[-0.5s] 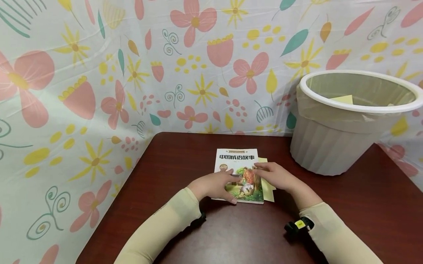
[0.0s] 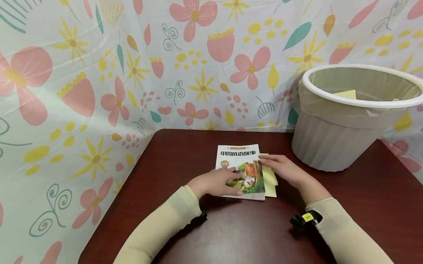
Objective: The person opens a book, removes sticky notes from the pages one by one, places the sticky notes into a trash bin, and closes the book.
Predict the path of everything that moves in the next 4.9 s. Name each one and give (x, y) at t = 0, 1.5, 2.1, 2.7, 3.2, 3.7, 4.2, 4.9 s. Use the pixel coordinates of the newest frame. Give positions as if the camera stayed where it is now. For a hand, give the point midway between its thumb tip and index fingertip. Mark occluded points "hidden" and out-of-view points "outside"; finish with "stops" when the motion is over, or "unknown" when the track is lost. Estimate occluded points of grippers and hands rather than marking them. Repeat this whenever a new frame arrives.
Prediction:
Chinese storybook: (239, 172) (227, 169) (218, 166) (219, 167) stops
left hand: (251, 183) (220, 140) (199, 136) (189, 138) (198, 145) (205, 150) (209, 155) (216, 155)
right hand: (267, 159) (222, 147) (212, 168) (207, 184) (208, 189) (208, 189) (214, 189) (248, 173)

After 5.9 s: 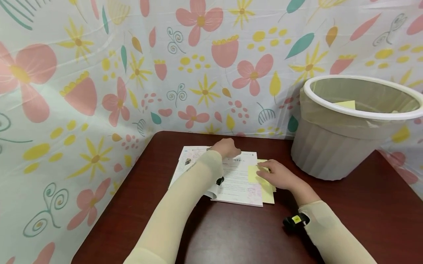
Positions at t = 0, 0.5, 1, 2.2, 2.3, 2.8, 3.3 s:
yellow sticky note: (256, 175) (258, 174) (259, 174) (259, 178) (259, 178) (260, 181) (260, 187)
left hand: (244, 148) (248, 151) (253, 163) stops
right hand: (264, 168) (269, 167) (270, 167) (266, 171) (266, 172) (265, 176) (262, 181)

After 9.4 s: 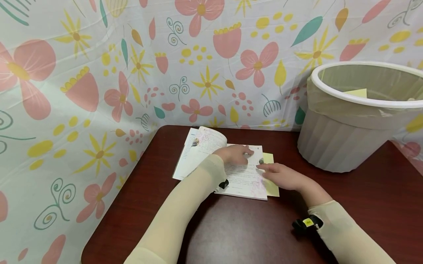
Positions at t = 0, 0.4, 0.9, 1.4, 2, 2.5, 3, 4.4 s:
left hand: (257, 157) (257, 157) (257, 158) (258, 154) (249, 141) (234, 152) (223, 164) (193, 165)
right hand: (266, 170) (262, 180) (264, 185) (267, 177) (274, 161) (264, 150) (249, 142) (214, 173)

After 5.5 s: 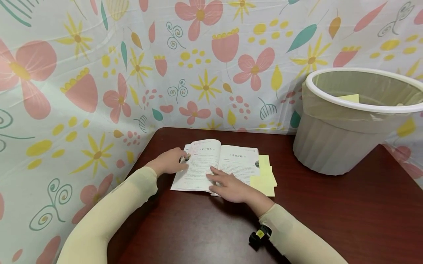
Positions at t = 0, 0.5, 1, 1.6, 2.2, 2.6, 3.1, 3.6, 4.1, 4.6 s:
left hand: (194, 163) (218, 154) (232, 144) (238, 140) (255, 149) (259, 162) stops
right hand: (215, 181) (221, 179) (231, 184) (258, 182) (270, 180) (271, 178) (273, 179) (270, 181) (269, 184) (268, 185)

